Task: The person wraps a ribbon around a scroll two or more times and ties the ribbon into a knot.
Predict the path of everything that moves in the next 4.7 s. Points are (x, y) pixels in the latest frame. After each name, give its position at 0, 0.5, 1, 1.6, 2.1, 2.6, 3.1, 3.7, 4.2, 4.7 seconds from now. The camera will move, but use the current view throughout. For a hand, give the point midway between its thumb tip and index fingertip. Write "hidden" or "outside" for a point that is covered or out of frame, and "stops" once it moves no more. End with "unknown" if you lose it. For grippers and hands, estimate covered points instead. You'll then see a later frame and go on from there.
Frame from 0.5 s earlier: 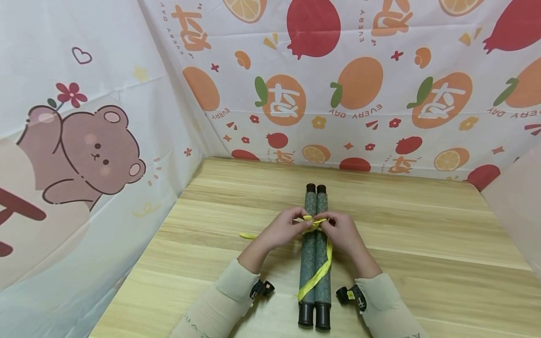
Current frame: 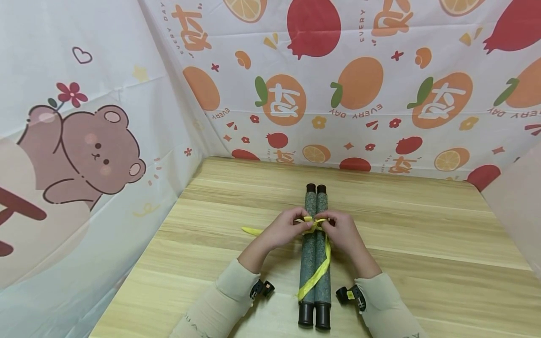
left hand: (299, 225) (297, 224) (297, 224) (290, 224) (283, 225) (276, 227) (274, 226) (271, 223) stops
right hand: (305, 220) (307, 214) (307, 214) (308, 219) (309, 222) (315, 229) (323, 231) (325, 230) (326, 228) (330, 231)

